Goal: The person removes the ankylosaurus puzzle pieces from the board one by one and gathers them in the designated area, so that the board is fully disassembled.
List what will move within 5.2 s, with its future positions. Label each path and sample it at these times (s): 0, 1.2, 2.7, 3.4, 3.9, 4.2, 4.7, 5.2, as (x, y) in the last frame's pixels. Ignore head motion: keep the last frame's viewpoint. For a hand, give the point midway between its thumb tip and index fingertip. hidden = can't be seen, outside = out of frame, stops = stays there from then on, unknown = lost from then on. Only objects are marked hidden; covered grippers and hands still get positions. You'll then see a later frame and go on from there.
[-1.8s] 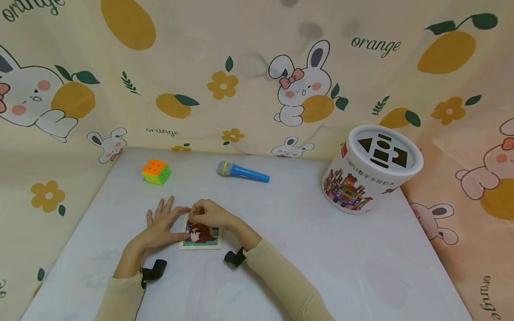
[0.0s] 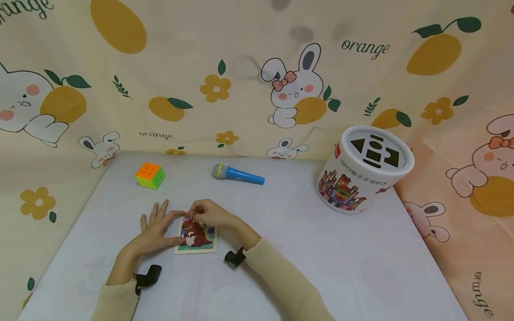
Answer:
purple and brown corner puzzle piece: (188, 224) (187, 224) (186, 224) (176, 230) (175, 231) (178, 226) (219, 205) (234, 216)
right hand: (197, 218) (194, 216) (191, 221) (190, 224) (181, 231) (186, 224) (220, 205) (236, 217)

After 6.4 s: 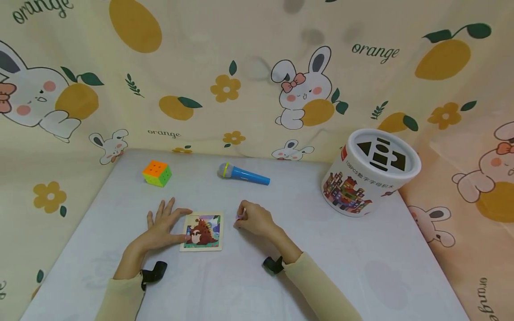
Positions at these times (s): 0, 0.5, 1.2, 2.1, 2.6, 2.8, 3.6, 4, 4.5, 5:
pink and brown edge puzzle piece: (203, 221) (203, 221) (202, 221) (202, 219) (203, 218) (204, 214) (253, 218) (259, 219) stops
right hand: (241, 219) (209, 220) (204, 223) (202, 224) (204, 222) (205, 217) (255, 213) (264, 217) (267, 218) (268, 220)

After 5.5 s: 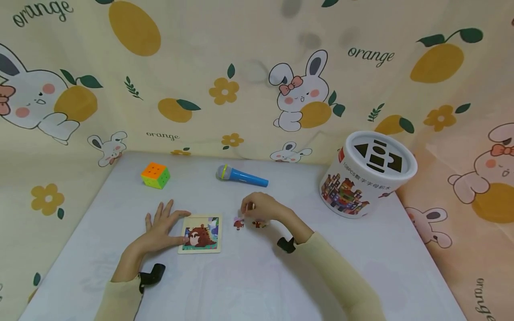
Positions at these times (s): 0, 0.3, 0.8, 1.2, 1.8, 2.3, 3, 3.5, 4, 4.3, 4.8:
white and green corner puzzle piece: (213, 224) (213, 224) (213, 224) (213, 224) (213, 224) (213, 224) (212, 224) (213, 222) (212, 219) (239, 212) (273, 221)
right hand: (249, 215) (229, 220) (217, 217) (216, 222) (217, 222) (216, 224) (217, 225) (216, 224) (218, 215) (243, 206) (278, 215)

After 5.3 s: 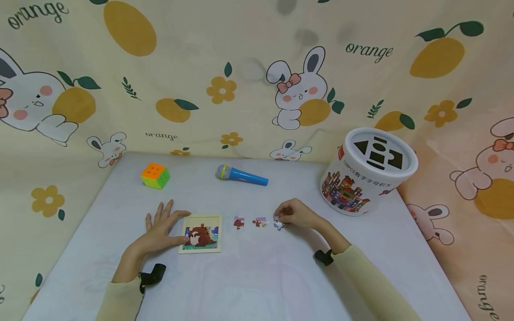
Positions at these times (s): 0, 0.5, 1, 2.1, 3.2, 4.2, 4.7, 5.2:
blue and brown edge puzzle piece: (189, 234) (189, 234) (189, 234) (189, 234) (189, 233) (211, 227) (237, 238) (239, 243)
right hand: (281, 217) (281, 219) (282, 218) (199, 225) (194, 229) (218, 223) (245, 235) (245, 240)

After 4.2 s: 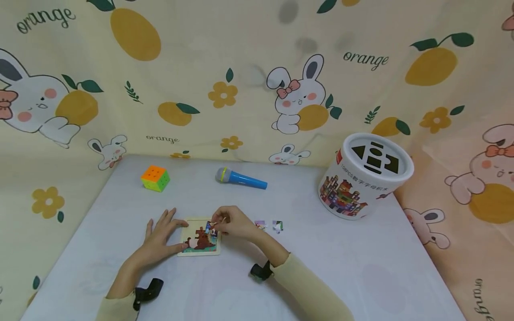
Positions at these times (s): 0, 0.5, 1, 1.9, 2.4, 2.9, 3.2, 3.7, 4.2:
blue and brown edge puzzle piece: (210, 229) (236, 240) (238, 246) stops
right hand: (218, 225) (244, 238) (244, 243) (245, 243) (236, 234) (208, 228) (203, 224) (202, 232) (204, 233)

